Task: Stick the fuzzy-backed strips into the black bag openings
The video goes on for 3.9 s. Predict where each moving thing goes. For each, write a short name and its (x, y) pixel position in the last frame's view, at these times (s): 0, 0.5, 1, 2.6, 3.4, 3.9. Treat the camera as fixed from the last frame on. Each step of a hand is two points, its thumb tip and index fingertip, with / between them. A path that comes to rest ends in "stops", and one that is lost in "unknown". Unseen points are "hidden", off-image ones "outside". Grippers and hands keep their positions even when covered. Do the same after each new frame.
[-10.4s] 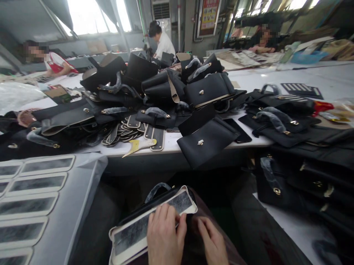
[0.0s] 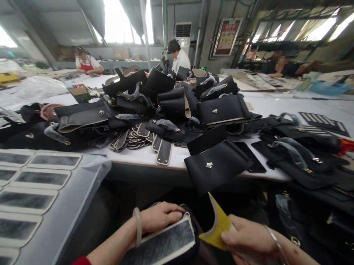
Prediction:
black handbag with wrapped handle: (166, 249) (165, 236) (165, 236) (129, 261) (124, 244) (128, 243)
gray fuzzy strip with white border: (161, 244) (166, 238) (167, 239) outside outside outside
yellow plastic scraper: (220, 228) (195, 211) (196, 212) (159, 222) (103, 243) (110, 239)
left hand: (182, 217)/(186, 218) (180, 215)/(179, 188) (181, 213)/(185, 217) outside/(104, 251) outside/(80, 258) outside/(95, 253)
right hand: (215, 231)/(218, 249) (185, 198)/(196, 200) (182, 199)/(192, 201) (146, 209)/(158, 214) (78, 253)/(102, 234) (84, 255)/(106, 234)

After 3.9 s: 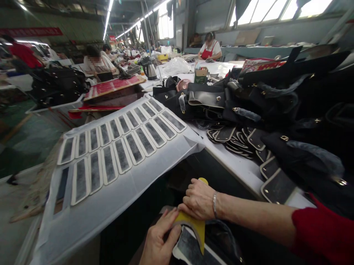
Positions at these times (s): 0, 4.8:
black handbag with wrapped handle: (213, 247) outside
gray fuzzy strip with white border: (195, 252) outside
left hand: (180, 227)/(180, 211) (177, 224)/(187, 214)

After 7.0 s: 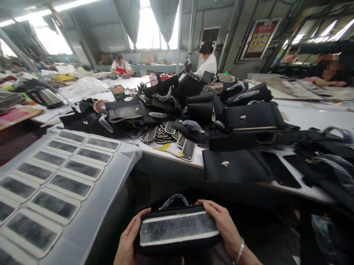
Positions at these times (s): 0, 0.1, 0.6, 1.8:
black handbag with wrapped handle: (180, 222) (179, 222) (175, 223) (188, 214)
gray fuzzy strip with white border: (179, 228) (179, 227) (175, 228) (185, 223)
left hand: (140, 215)/(148, 210) (144, 215)/(150, 210) (145, 213)/(150, 209) (166, 197)/(169, 179)

